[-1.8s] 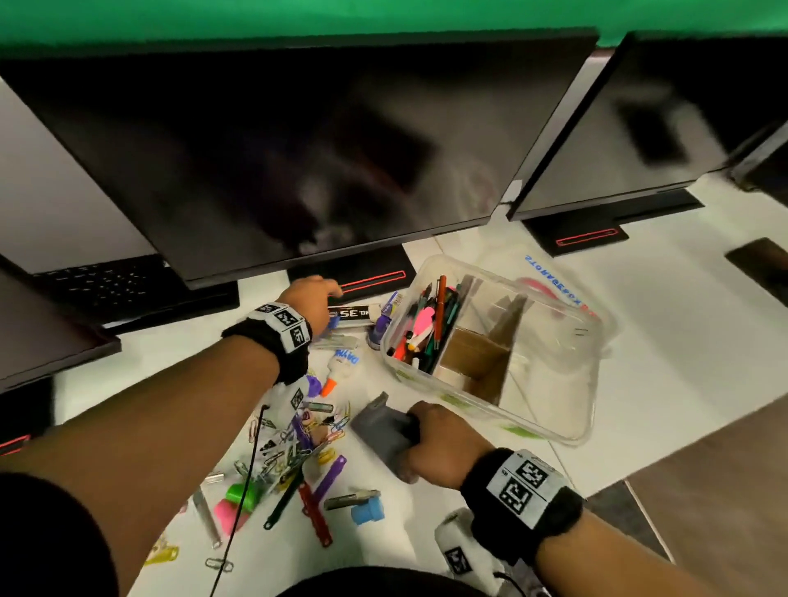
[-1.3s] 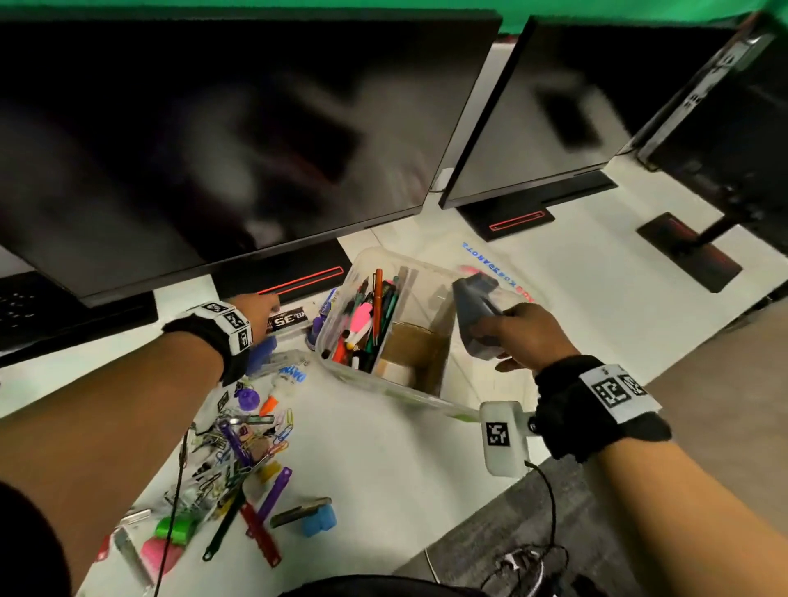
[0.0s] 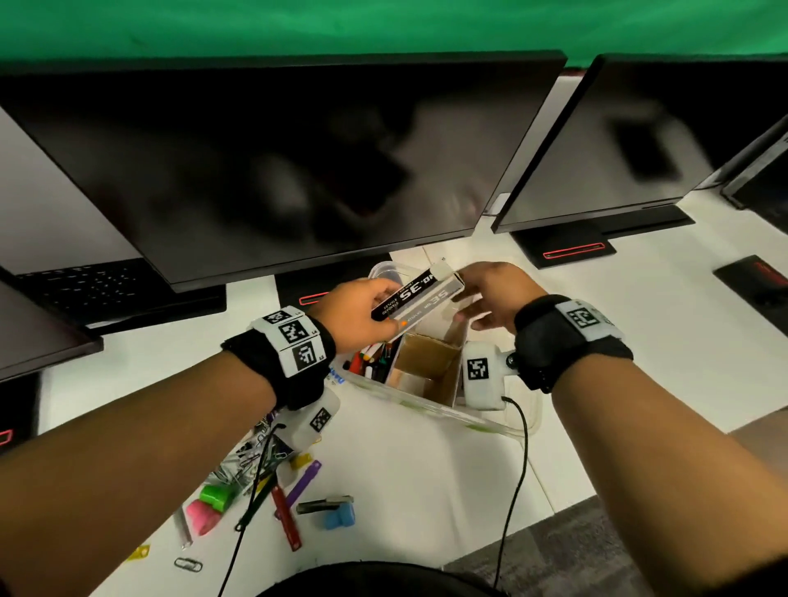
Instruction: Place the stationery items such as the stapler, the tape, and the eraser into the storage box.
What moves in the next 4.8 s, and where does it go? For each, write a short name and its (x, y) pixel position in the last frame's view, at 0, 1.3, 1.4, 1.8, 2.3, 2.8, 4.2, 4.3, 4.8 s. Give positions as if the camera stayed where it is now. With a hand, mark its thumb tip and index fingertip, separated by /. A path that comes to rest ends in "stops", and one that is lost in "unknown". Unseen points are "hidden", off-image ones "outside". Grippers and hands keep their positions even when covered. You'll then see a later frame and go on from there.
clear plastic storage box: (433, 363) (439, 349) (437, 348) (435, 348) (431, 340) (449, 339) stops
black and white No. 35 staple box: (419, 297) (491, 347) (489, 344) (498, 337) stops
blue stapler: (302, 347) (302, 347) (302, 347) (302, 347) (302, 347) hidden (449, 290) (490, 290) (499, 328)
left hand: (400, 323)/(405, 289) (380, 384)/(384, 381) (381, 385)/(385, 382) (380, 383)/(386, 379) (288, 331)/(296, 332) (350, 342)/(340, 325) (383, 281)/(375, 282) (374, 307)/(364, 294) (363, 340)/(362, 321)
right hand: (461, 280)/(450, 290) (488, 350)/(503, 330) (480, 349)/(502, 339) (477, 309)/(510, 300) (348, 396)/(336, 350) (366, 379)/(376, 386) (435, 307)/(445, 310) (469, 305)/(483, 304) (487, 354)/(492, 362)

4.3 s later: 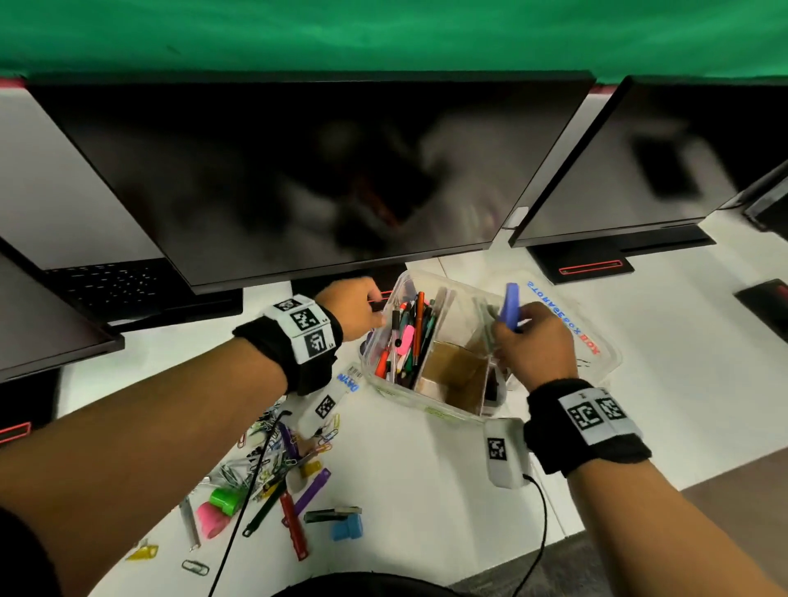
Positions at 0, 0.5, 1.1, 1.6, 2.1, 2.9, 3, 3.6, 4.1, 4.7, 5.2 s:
blue stapler: (510, 306) (517, 346) (492, 349) (495, 362) stops
red rectangular case: (106, 462) (106, 462) (106, 462) (106, 462) (106, 462) (270, 354) (330, 346) (546, 359) (518, 398) (523, 389) (527, 381)
white glue bottle with orange cap: (348, 383) (348, 383) (348, 383) (348, 383) (348, 383) (348, 383) (348, 383) hidden hidden hidden (329, 356)
left hand: (391, 317)/(381, 304) (378, 350)/(377, 331) (381, 353)/(378, 343) (279, 368)/(282, 356) (99, 453)/(81, 432) (269, 382)/(273, 337) (323, 375)/(329, 320) (396, 405)/(401, 392) (396, 379)/(401, 380) (358, 387)/(348, 369) (339, 363)/(327, 353)
right hand: (487, 321)/(501, 320) (503, 370)/(507, 379) (492, 373)/(487, 375) (347, 354)/(363, 342) (356, 375)/(363, 333) (349, 341)/(355, 339) (372, 318)/(370, 342) (565, 322)/(574, 305) (513, 411)/(524, 387) (457, 374)/(467, 369) (427, 416)/(420, 413)

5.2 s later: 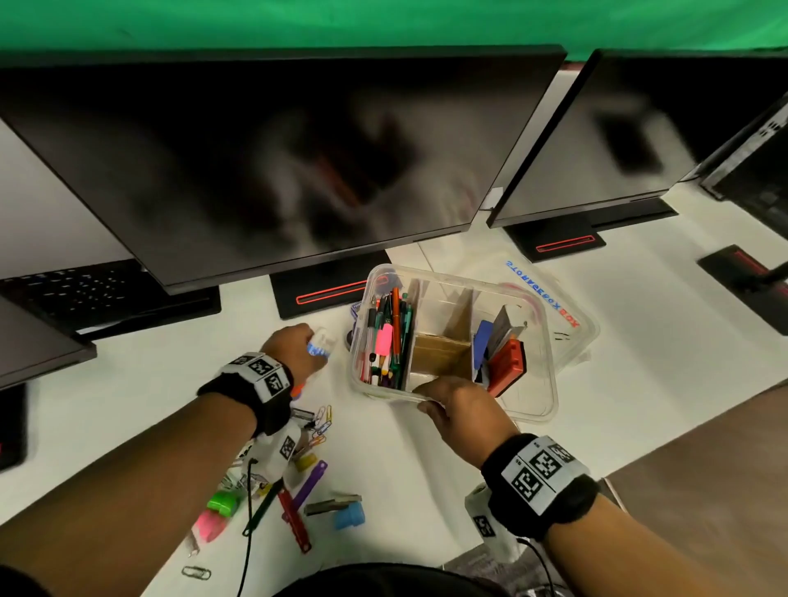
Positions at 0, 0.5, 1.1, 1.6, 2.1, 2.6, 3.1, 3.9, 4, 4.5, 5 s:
white glue bottle with orange cap: (316, 348) (391, 321) (502, 361) hidden hidden hidden hidden hidden hidden hidden hidden
purple correction fluid bottle: (353, 332) hidden hidden hidden hidden hidden (415, 314) (498, 377) (496, 384) hidden hidden
left hand: (328, 354)/(315, 345) (399, 320)/(393, 286) (380, 355)/(384, 308) (362, 319)/(371, 296) (365, 317)/(364, 316) (358, 333)/(364, 330) (415, 305)/(417, 301) (351, 318)/(361, 295) (359, 326)/(368, 299) (368, 317)/(368, 327) (380, 314)/(374, 312)
right hand: (420, 399)/(413, 396) (405, 384)/(406, 386) (508, 339)/(514, 350) (506, 375)/(506, 367) (495, 392)/(494, 392) (489, 383)/(489, 396) (429, 345)/(436, 315) (484, 381)/(492, 382) (486, 386)/(486, 388) (487, 381)/(478, 389) (459, 389)/(475, 403)

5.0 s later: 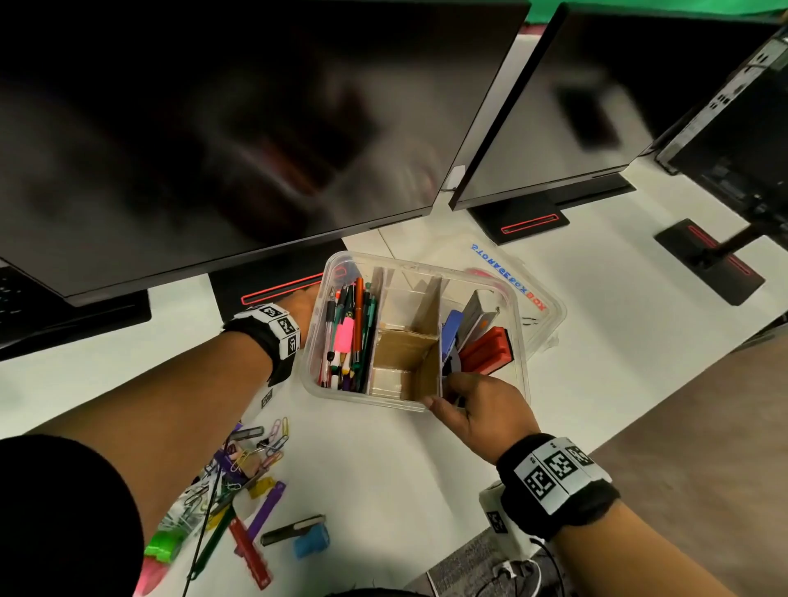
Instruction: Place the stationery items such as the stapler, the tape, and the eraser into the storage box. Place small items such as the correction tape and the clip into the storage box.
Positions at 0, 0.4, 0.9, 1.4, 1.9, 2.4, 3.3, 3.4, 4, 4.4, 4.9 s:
clear plastic storage box: (415, 335) (421, 333) (430, 332) (430, 332) (434, 334) (436, 335) (440, 331) stops
small blue and white staple box: hidden (284, 319) (303, 305) (385, 348) (477, 341) hidden hidden hidden (467, 370) stops
small green stamp: (162, 545) (162, 545) (162, 545) (162, 545) (162, 545) (162, 545) (162, 545) (162, 545) (165, 539) (185, 536) (187, 519)
small pink stamp: (150, 574) (150, 574) (150, 574) (150, 574) (150, 574) (150, 574) (150, 574) (150, 574) (145, 571) (160, 560) hidden
small light blue stamp: (311, 540) (311, 540) (311, 540) (311, 540) (311, 540) (311, 540) (311, 540) (311, 540) (298, 505) (274, 457) (318, 429)
metal nail clipper: (293, 529) (293, 529) (293, 529) (293, 529) (293, 529) (293, 529) (293, 529) (293, 529) (275, 508) (256, 476) (298, 439)
left hand: (337, 312)/(331, 309) (294, 347)/(289, 309) (306, 332)/(319, 280) (384, 378)/(408, 297) (335, 350)/(334, 304) (336, 348)/(353, 307) (166, 401)/(190, 373) (134, 435)/(163, 405) (132, 579)/(160, 516) (158, 573)/(191, 520) (165, 547)/(192, 504)
right hand: (426, 394)/(444, 405) (419, 406)/(442, 404) (425, 355)/(450, 381) (412, 325)/(410, 329) (484, 329)/(486, 324) (482, 358)/(475, 343) (383, 342)/(383, 326) (317, 398)/(313, 374) (290, 515)/(277, 504) (275, 470)/(256, 463) (320, 445)/(311, 418)

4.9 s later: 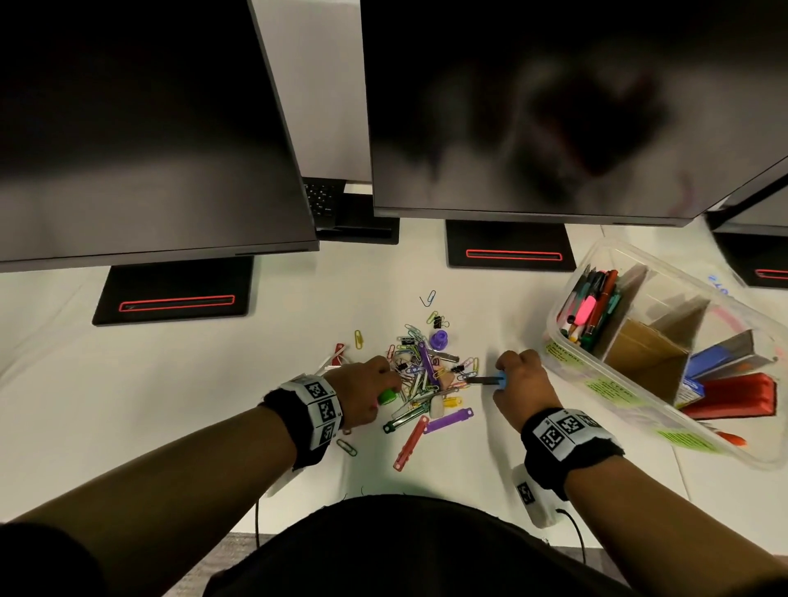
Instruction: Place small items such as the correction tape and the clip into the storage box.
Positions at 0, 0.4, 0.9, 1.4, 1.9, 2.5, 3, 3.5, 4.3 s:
small green stamp: (387, 396) (386, 393) (380, 394) (403, 357) (554, 323) (623, 373) stops
small pink stamp: hidden hidden hidden (391, 358) (541, 323) (637, 355) hidden hidden hidden
small light blue stamp: (500, 380) (505, 383) (467, 385) (453, 396) (665, 350) hidden hidden hidden hidden
metal nail clipper: (481, 380) (491, 388) (462, 351) stops
left hand: (378, 405)/(398, 387) (380, 397)/(397, 382) (373, 397)/(389, 382) (399, 370)/(414, 347) (555, 335)/(573, 315) (639, 364)/(656, 338) (426, 308)/(439, 306) (347, 355)/(361, 356) (399, 370)/(407, 365)
right hand: (502, 393)/(498, 369) (505, 387)/(503, 364) (450, 394)/(459, 387) (452, 404)/(445, 395) (640, 346)/(644, 343) (665, 394)/(662, 399) (541, 359)/(534, 363) (446, 341)/(430, 326) (435, 358)/(441, 361)

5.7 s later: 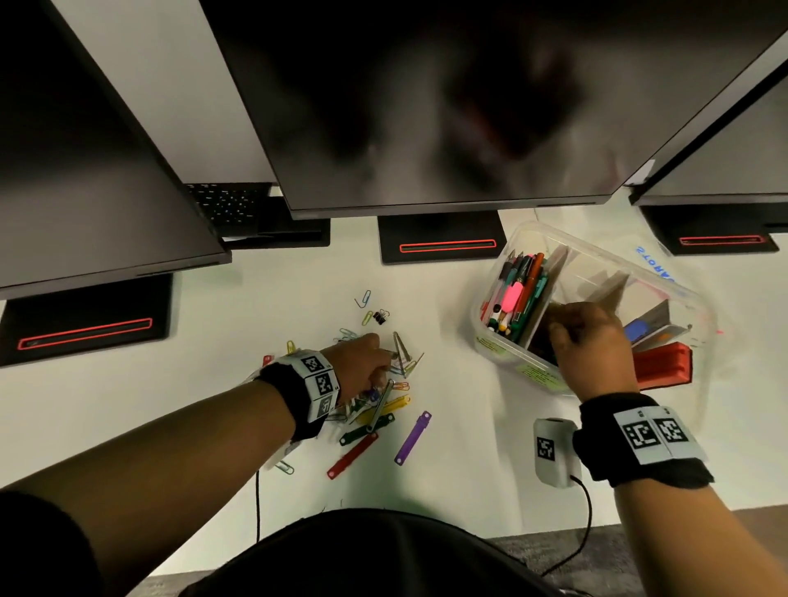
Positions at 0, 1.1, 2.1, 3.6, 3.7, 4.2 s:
purple paper fastener strip: (412, 438) (412, 438) (412, 438) (412, 330) (417, 327) (380, 330)
yellow paper fastener strip: (232, 444) (232, 444) (232, 444) (278, 341) (273, 338) hidden
left hand: (376, 375)/(384, 370) (568, 347)/(572, 328) (249, 377)/(266, 364) (257, 356)/(282, 336) (265, 356)/(277, 333) (307, 382)/(305, 365)
right hand: (557, 323)/(554, 311) (581, 373)/(581, 382) (413, 397)/(414, 384) (412, 343)/(408, 336) (416, 335)/(415, 337) (384, 346)/(393, 343)

